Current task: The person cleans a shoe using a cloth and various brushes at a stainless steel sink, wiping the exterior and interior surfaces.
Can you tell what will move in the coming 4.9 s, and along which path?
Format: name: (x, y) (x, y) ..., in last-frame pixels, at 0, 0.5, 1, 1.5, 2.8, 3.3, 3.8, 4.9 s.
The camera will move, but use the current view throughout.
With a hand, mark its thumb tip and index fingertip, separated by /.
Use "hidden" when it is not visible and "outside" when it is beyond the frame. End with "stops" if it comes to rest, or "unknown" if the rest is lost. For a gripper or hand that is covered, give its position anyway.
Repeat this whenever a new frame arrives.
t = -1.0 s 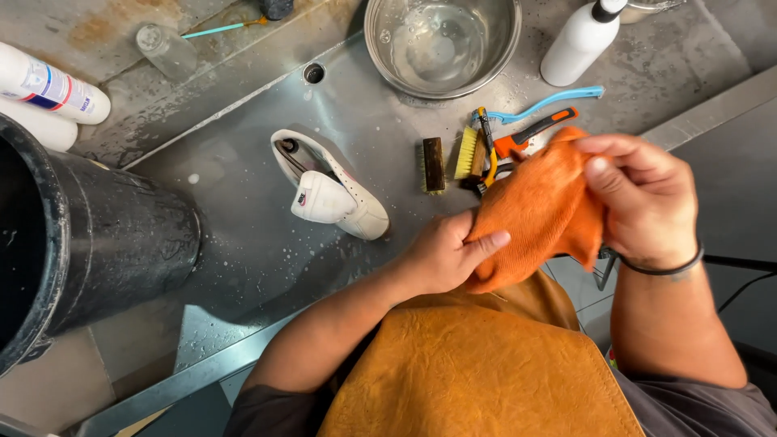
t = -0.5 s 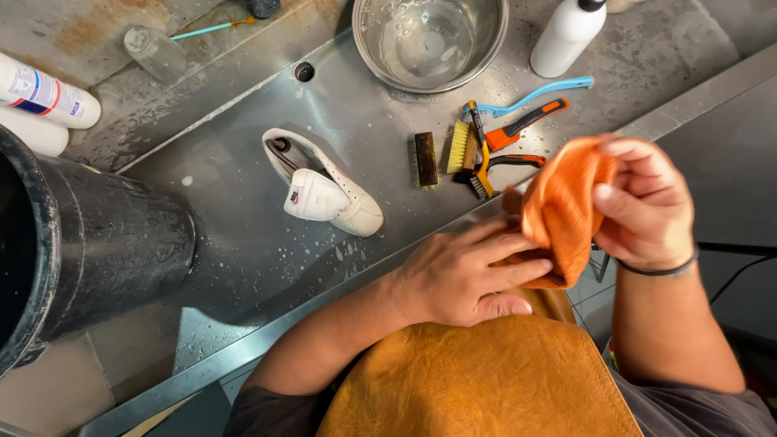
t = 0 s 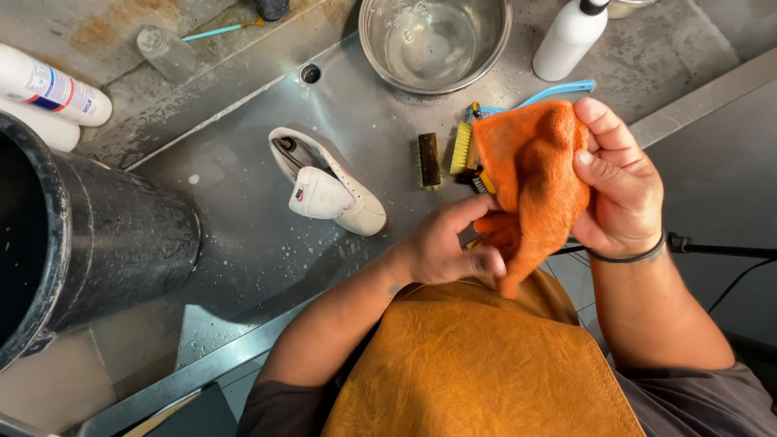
orange cloth: (537, 182) (560, 192) (517, 199) (569, 169) hidden hidden hidden (644, 75)
white and pink sneaker: (328, 188) (328, 188) (328, 188) (328, 188) (328, 188) (328, 188) (328, 188) (344, 170)
black shoe tree with metal rod: (293, 157) (293, 157) (293, 157) (293, 157) (293, 157) (293, 157) (293, 157) (404, 126)
left hand: (503, 248)/(522, 216) (528, 201)/(529, 175) (535, 140)/(542, 123) (530, 180)/(560, 133) (249, 200)/(252, 186) (284, 174)/(296, 154) (271, 187)/(265, 159) (342, 163)/(302, 126)
right hand: (577, 159)/(580, 111) (606, 187)/(617, 145) (571, 209)/(573, 133) (627, 201)/(605, 145) unknown

